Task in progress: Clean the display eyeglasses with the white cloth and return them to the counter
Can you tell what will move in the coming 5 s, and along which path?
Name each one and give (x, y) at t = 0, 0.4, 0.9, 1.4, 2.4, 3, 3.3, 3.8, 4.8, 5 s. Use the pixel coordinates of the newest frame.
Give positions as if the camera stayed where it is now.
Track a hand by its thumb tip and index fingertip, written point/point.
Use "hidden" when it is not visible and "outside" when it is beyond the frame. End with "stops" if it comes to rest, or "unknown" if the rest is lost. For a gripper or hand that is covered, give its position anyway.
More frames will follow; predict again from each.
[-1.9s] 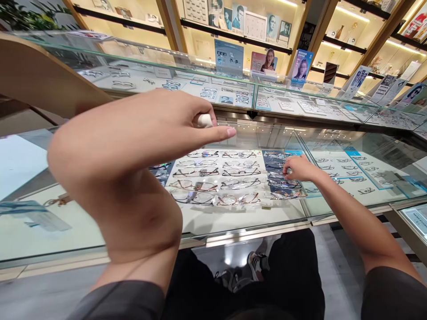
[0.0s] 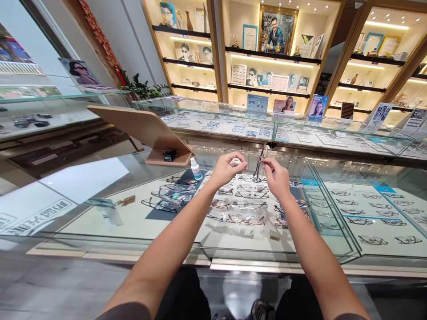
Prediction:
blue and black eyeglasses: (260, 164) (253, 167) (257, 169) (260, 165) (255, 168) (265, 164) (280, 154) stops
white cleaning cloth: (235, 163) (239, 169) (236, 173) (221, 167) (240, 169) (238, 172) (222, 161) (208, 160) (215, 158) (216, 157)
small white spray bottle with blue label: (195, 169) (195, 169) (195, 169) (195, 169) (195, 169) (195, 169) (195, 169) (195, 163) (212, 153) (219, 152)
left hand: (251, 164)/(244, 165) (252, 165)/(247, 171) (245, 165)/(239, 168) (228, 155)/(223, 157) (258, 169)/(251, 172) (247, 162)/(242, 167) (226, 152)/(212, 146) (209, 154)/(194, 153) (218, 146)/(217, 147) (226, 145)/(223, 147)
right hand: (266, 165)/(259, 161) (261, 170)/(252, 166) (261, 170)/(254, 168) (261, 166)/(259, 165) (256, 167)/(257, 168) (272, 160)/(272, 161) (282, 156)/(282, 156) (284, 155)/(286, 156) stops

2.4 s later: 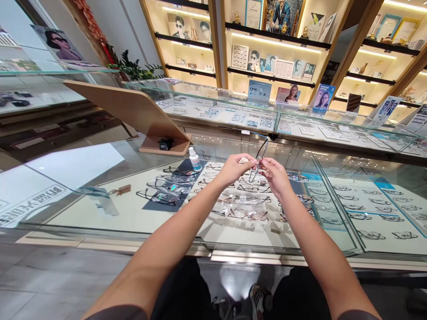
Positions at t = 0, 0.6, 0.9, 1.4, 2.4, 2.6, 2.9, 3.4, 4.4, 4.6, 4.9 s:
blue and black eyeglasses: (259, 161) (270, 157) (286, 147) (288, 147) (290, 146) (289, 146) (290, 147) (288, 148) (284, 150) stops
white cleaning cloth: (243, 162) (240, 164) (223, 152) (208, 151) (216, 148) (217, 148) (220, 150) (226, 152) (231, 172) stops
small white spray bottle with blue label: (195, 159) (195, 159) (195, 159) (194, 153) (213, 142) (221, 142) (228, 143) (237, 150) (233, 156) (236, 159) (235, 159)
left hand: (262, 162)/(254, 165) (250, 154)/(245, 159) (227, 142)/(212, 136) (209, 144)/(193, 142) (219, 136)/(218, 136) (228, 135)/(225, 136) (238, 142)/(232, 141) (241, 144)/(241, 149) (242, 143)/(234, 152) (244, 148)/(237, 156) (232, 143)/(234, 160)
right hand: (260, 160)/(261, 160) (277, 153)/(277, 154) (288, 149)/(288, 149) (290, 148)/(292, 149) (292, 148)/(293, 148) (292, 148)/(293, 148) (294, 148)/(293, 149) (290, 149)/(289, 150) (286, 150)/(285, 152) stops

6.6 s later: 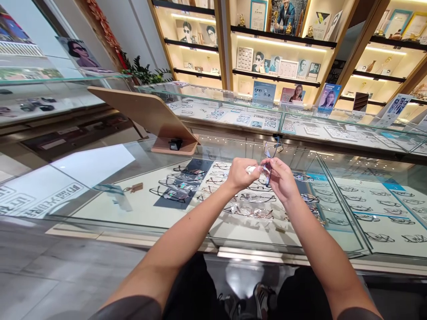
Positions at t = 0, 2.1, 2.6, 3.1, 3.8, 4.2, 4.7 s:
blue and black eyeglasses: (269, 162) (288, 150) (280, 153) (274, 157) (274, 157) (272, 159) (271, 159)
white cleaning cloth: (252, 170) hidden (259, 167) (264, 170) (267, 173) (266, 173) (263, 172)
small white spray bottle with blue label: (260, 173) hidden (206, 156) stops
right hand: (269, 159)/(267, 163) (288, 149)/(286, 151) (278, 154)/(278, 157) (273, 156)/(273, 160) (273, 157)/(271, 160) (272, 158)/(270, 162) (270, 158)/(270, 164)

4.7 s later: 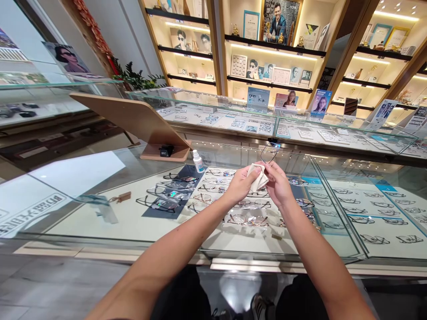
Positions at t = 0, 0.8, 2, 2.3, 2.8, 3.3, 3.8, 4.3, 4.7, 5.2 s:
blue and black eyeglasses: (266, 164) (258, 172) (258, 175) (256, 171) (257, 165) (262, 166) (262, 167) (257, 148) (272, 105) (273, 110)
white cleaning cloth: (258, 177) (249, 163) (248, 168) (249, 165) (239, 160) (238, 167) (233, 161) (227, 155) (223, 122) (219, 125)
left hand: (263, 167)/(267, 170) (245, 149)/(254, 154) (249, 157)/(255, 168) (259, 171)/(254, 163) (239, 146)/(244, 151) (257, 166)/(247, 157) (260, 171)/(255, 149) (249, 152)/(228, 131) (259, 116)/(226, 81) (255, 124)/(234, 99)
right hand: (264, 163)/(264, 169) (256, 170)/(259, 175) (255, 174)/(257, 182) (255, 173)/(255, 180) (261, 168)/(261, 173) (266, 164)/(266, 171) (268, 168)/(267, 176) (267, 164)/(281, 145) (296, 121)/(309, 101) (294, 127)/(307, 104)

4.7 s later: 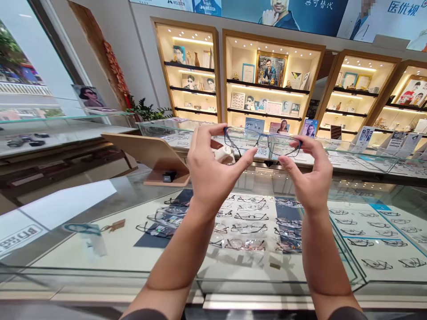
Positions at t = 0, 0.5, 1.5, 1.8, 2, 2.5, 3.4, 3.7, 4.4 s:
left hand: (253, 149)/(228, 126) (250, 156)/(234, 138) (260, 153)/(236, 130) (261, 153)/(236, 128) (261, 153)/(235, 128) (255, 148)/(234, 127) (257, 152)/(229, 122) (261, 153)/(233, 127) (258, 154)/(233, 126)
right hand: (281, 153)/(290, 139) (280, 158)/(289, 140) (285, 155)/(289, 137) (284, 156)/(286, 139) (283, 157)/(286, 140) (287, 152)/(295, 133) (282, 152)/(294, 128) (291, 146)/(295, 129) (304, 141)/(295, 138)

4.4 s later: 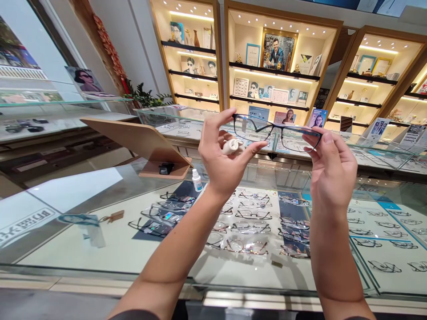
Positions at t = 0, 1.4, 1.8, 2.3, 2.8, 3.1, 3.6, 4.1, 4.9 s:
blue and black eyeglasses: (276, 132) (277, 133) (272, 128) (269, 131) (283, 160) (276, 160) (286, 172) (294, 190) (290, 204)
white cleaning cloth: (232, 147) (233, 141) (230, 146) (227, 147) (249, 165) (252, 172) (235, 173) (236, 180) (237, 184)
left hand: (265, 147)/(235, 112) (261, 142)/(246, 117) (263, 148)/(227, 104) (263, 146)/(225, 101) (264, 139)/(268, 140) (274, 146)/(273, 158) (260, 180)/(246, 177) (262, 189)/(240, 184) (265, 195)/(242, 184)
right hand: (323, 132)/(310, 128) (316, 132)/(304, 131) (313, 132)/(302, 126) (309, 134)/(298, 131) (272, 161)/(269, 131) (275, 161)/(267, 145) (285, 184)/(292, 181) (294, 197)/(296, 195) (295, 212)/(294, 214)

